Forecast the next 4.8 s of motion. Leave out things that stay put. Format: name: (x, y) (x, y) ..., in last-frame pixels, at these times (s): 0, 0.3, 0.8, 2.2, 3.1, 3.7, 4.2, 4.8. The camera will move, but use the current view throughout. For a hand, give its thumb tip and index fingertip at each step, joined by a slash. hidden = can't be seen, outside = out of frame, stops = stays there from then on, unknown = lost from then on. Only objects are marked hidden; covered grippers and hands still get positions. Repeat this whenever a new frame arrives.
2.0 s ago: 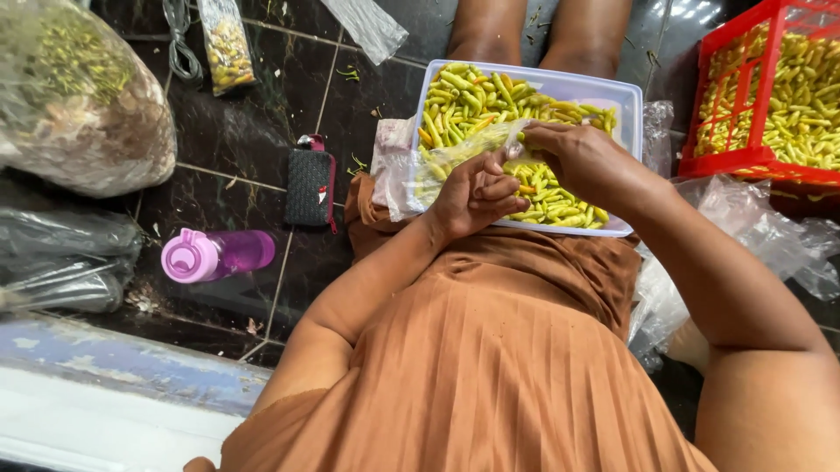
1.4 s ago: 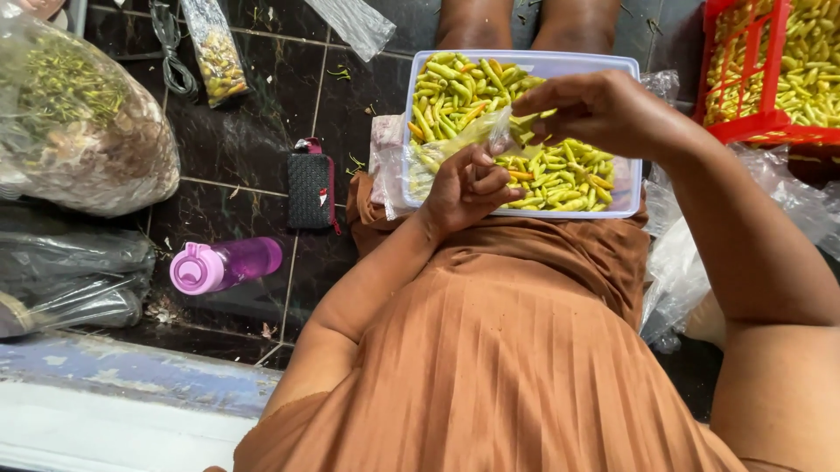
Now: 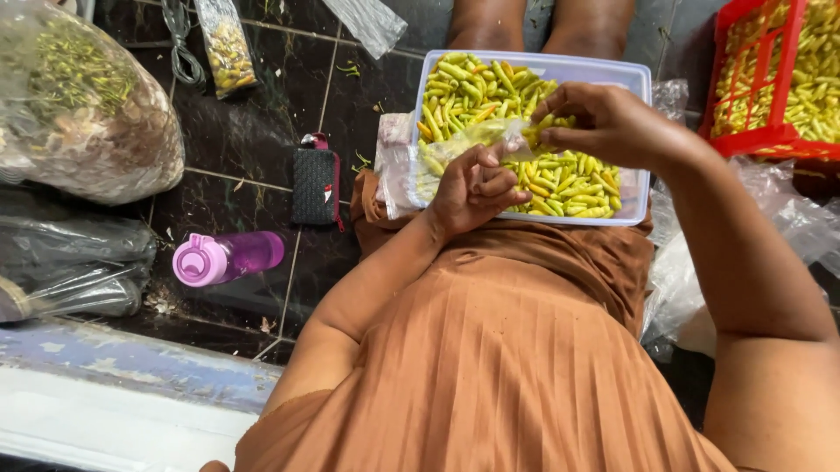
small clear plastic bag: (467, 147) (473, 154) (557, 127) (516, 90) (541, 109) (536, 114) (551, 102) (556, 100)
handful of green chilies: (543, 130) (563, 130) (608, 119) hidden hidden hidden hidden hidden
handful of green chilies: hidden hidden hidden hidden (662, 79) (564, 93) hidden hidden
left hand: (495, 163)/(494, 163) (512, 166)/(523, 163) (543, 136)/(554, 130) (484, 136)/(502, 132) (512, 155)/(503, 169) (510, 153)/(547, 130) stops
right hand: (542, 142)/(533, 121) (552, 150)/(545, 123) (595, 149)/(590, 110) (580, 65)/(578, 45) (631, 108)/(626, 84) (548, 122)/(553, 96) (591, 76)/(575, 55) (553, 198)/(557, 158)

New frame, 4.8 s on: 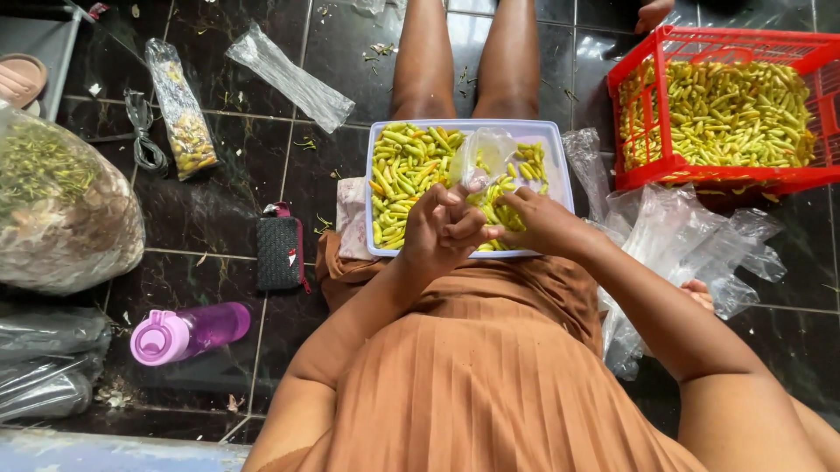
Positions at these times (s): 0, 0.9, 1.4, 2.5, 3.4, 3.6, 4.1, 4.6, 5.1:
small clear plastic bag: (483, 157) (479, 167) (476, 178) (489, 174) (488, 178) (490, 176) (475, 184) stops
handful of green chilies: (505, 214) (538, 146) hidden hidden hidden hidden hidden hidden hidden
handful of green chilies: hidden hidden hidden hidden (556, 173) (580, 156) (521, 178) (537, 174) hidden
left hand: (454, 203)/(479, 179) (467, 204)/(454, 222) (488, 210)/(495, 234) (480, 218)/(482, 206) (477, 215)/(466, 226) (481, 220)/(464, 229) (480, 217)/(460, 238) (478, 218)/(455, 237) (482, 222)/(469, 229)
right hand: (501, 239)/(498, 204) (542, 168)/(519, 151) (494, 179)/(495, 171) (513, 202)/(518, 180) (550, 192)/(546, 170) (574, 179)/(571, 144) (519, 201)/(513, 174) (536, 187)/(529, 166) (513, 204)/(507, 198)

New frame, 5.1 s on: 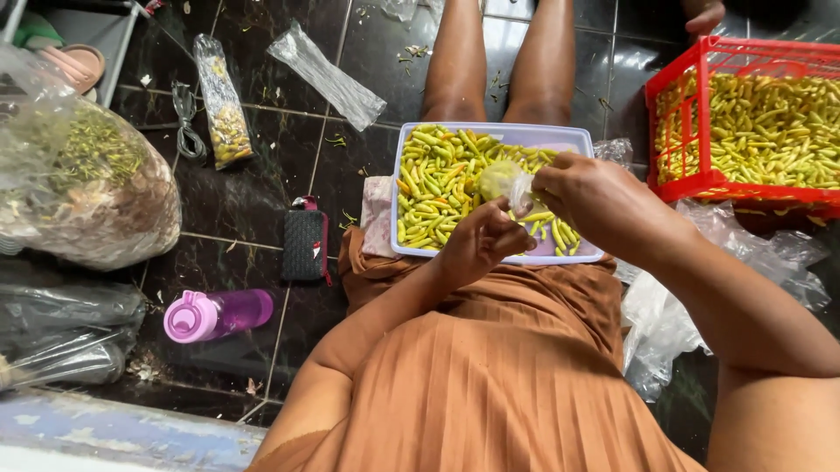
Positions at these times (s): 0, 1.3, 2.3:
left hand: (511, 219)/(497, 225) (502, 220)/(521, 210) (504, 213)/(486, 224)
right hand: (544, 202)/(538, 197) (536, 185)/(527, 167) (564, 208)/(560, 197)

